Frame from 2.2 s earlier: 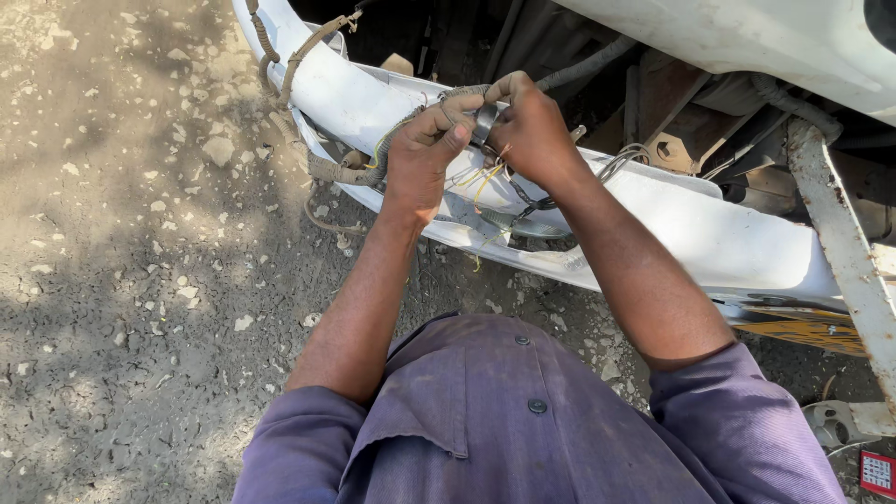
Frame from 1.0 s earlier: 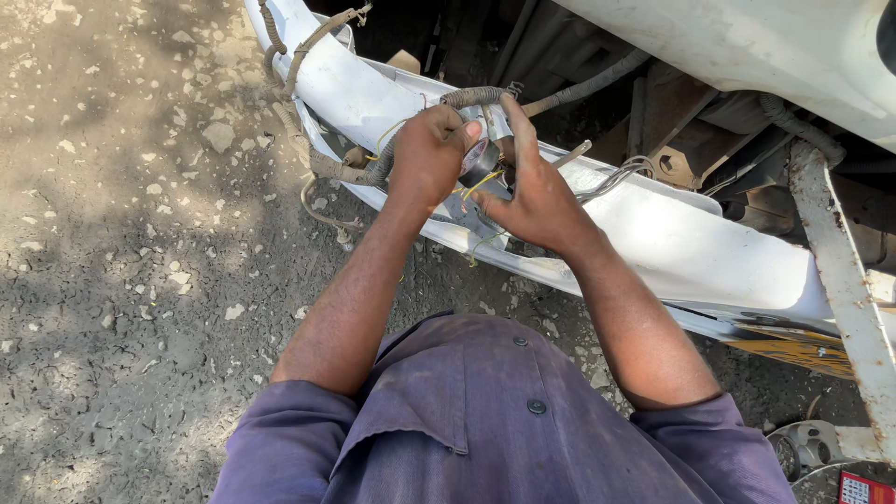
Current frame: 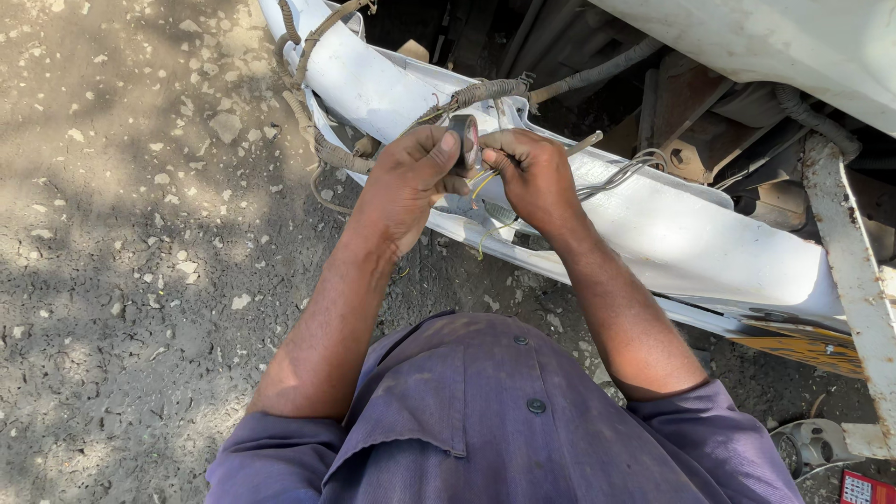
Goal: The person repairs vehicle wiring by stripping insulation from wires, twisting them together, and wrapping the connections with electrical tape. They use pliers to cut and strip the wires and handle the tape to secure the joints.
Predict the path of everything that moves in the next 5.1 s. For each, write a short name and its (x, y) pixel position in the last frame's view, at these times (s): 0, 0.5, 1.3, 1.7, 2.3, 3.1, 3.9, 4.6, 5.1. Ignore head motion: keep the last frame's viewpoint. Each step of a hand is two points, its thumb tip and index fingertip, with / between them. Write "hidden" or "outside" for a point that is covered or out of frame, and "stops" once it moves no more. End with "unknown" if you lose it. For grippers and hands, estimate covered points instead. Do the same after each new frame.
black electrical tape roll: (463, 144) (479, 136) (493, 128) (501, 124) (476, 168) (403, 236) (455, 267) (550, 288) (886, 318)
left hand: (456, 138)/(472, 144) (479, 145)/(473, 163) (470, 146)/(461, 169) (482, 119)/(478, 152) (477, 162)/(480, 147) (429, 218)/(424, 207) (473, 255)/(479, 242) (546, 276)/(562, 251) (587, 305)/(590, 266)
right hand: (483, 157)/(482, 147) (488, 152)/(497, 160) (484, 151)/(489, 154) (479, 154)/(485, 156) (468, 138)/(472, 139) (595, 146)/(591, 139) (568, 267)/(565, 257) (624, 335)/(622, 309) (848, 328)/(892, 336)

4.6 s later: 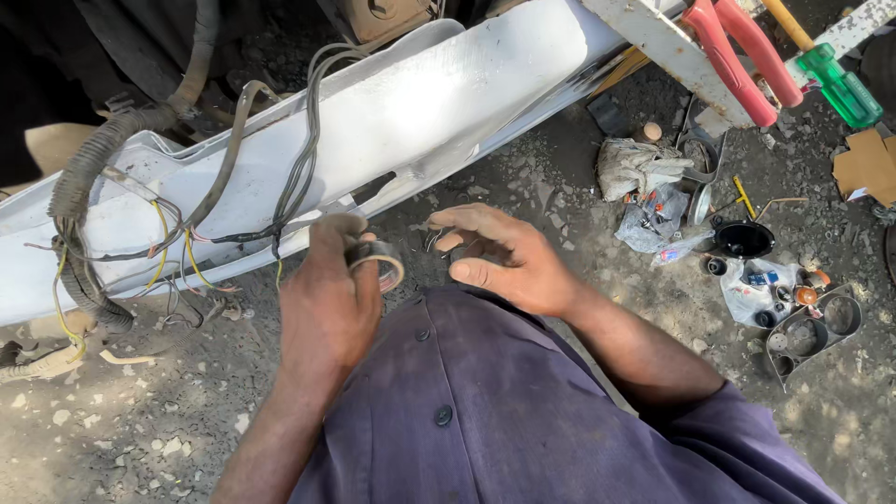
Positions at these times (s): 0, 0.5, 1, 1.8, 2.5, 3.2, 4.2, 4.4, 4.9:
black electrical tape roll: (375, 266) outside hidden hidden hidden hidden hidden hidden hidden
red-handled pliers: (728, 42) (728, 42) (728, 42) (728, 42) (542, 152) (422, 223) (353, 250) (373, 261) (453, 235)
grey wire pair with yellow lead: (301, 175) (301, 175) (301, 175) (301, 175) (301, 175) (335, 136) (340, 100) (351, 86) (455, 131)
left hand: (360, 260)/(350, 224) (417, 249)/(392, 206) (384, 281)/(367, 250) (366, 303)/(345, 270) (268, 287)/(261, 263) (294, 220)/(295, 188) (314, 153)/(317, 122) (345, 171)/(350, 125) (450, 201)/(455, 155)
right hand: (461, 255)/(446, 225) (651, 31)/(688, 7) outside outside (618, 119)/(614, 115) (452, 241)/(450, 243) (399, 258)/(409, 242) (413, 266)/(417, 253) (458, 249)/(458, 245)

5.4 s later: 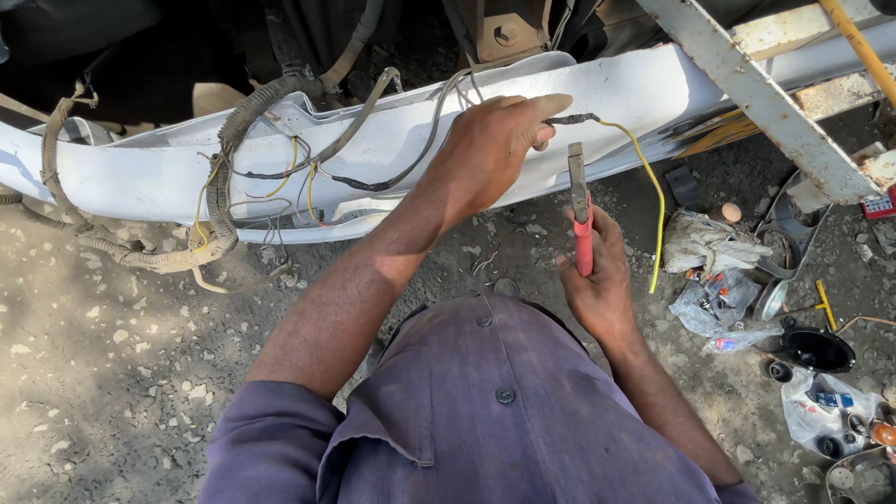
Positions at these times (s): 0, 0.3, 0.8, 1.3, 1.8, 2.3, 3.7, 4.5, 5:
red-handled pliers: (581, 210) (581, 166) (569, 156) (540, 180) (559, 197) (527, 191) (551, 182) (556, 196) (572, 181)
grey wire pair with yellow lead: (549, 120) (557, 131) (534, 132) (527, 144) (531, 159) (521, 145) (519, 149) (525, 172) (521, 172)
left hand: (555, 127)/(556, 108) (550, 131)/(552, 131) (570, 161)/(535, 152) (557, 165)/(523, 163) (570, 200)/(532, 182) (552, 170)/(510, 170) (560, 176)/(519, 166) (563, 211)/(524, 188) (559, 180)/(526, 172)
right hand: (563, 260)/(570, 209) (582, 224)/(584, 170) (572, 233)/(554, 200) (523, 257)/(505, 203) (556, 265)/(529, 248) (510, 261)/(481, 210) (552, 249)/(523, 216) (562, 260)/(538, 227) (531, 251)/(516, 196)

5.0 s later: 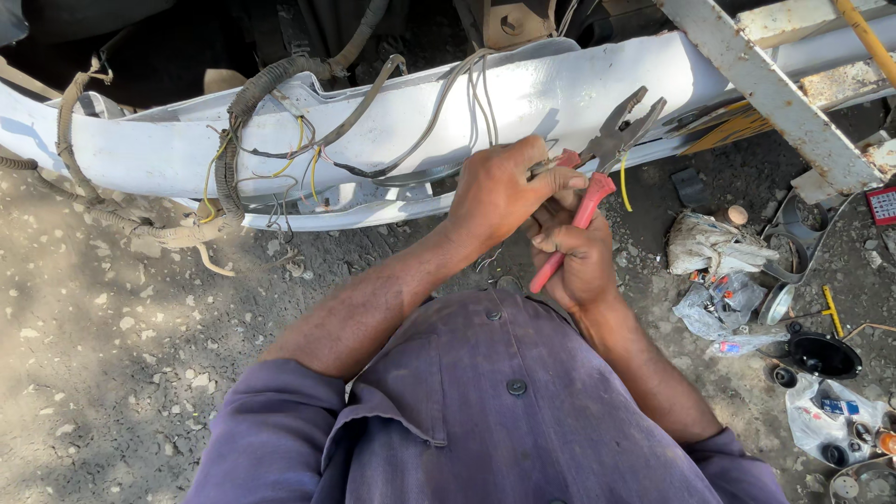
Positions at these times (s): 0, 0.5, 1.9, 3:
red-handled pliers: (591, 178) (562, 199) (556, 205) (575, 201)
grey wire pair with yellow lead: (540, 167) (524, 148) (528, 162) (532, 171)
left hand: (580, 175)/(546, 167) (530, 158)/(522, 154) (532, 172)/(518, 164) (565, 198)/(531, 173)
right hand: (548, 246)/(535, 190) (552, 266)/(535, 209) (544, 271)/(529, 220) (564, 268)/(545, 212)

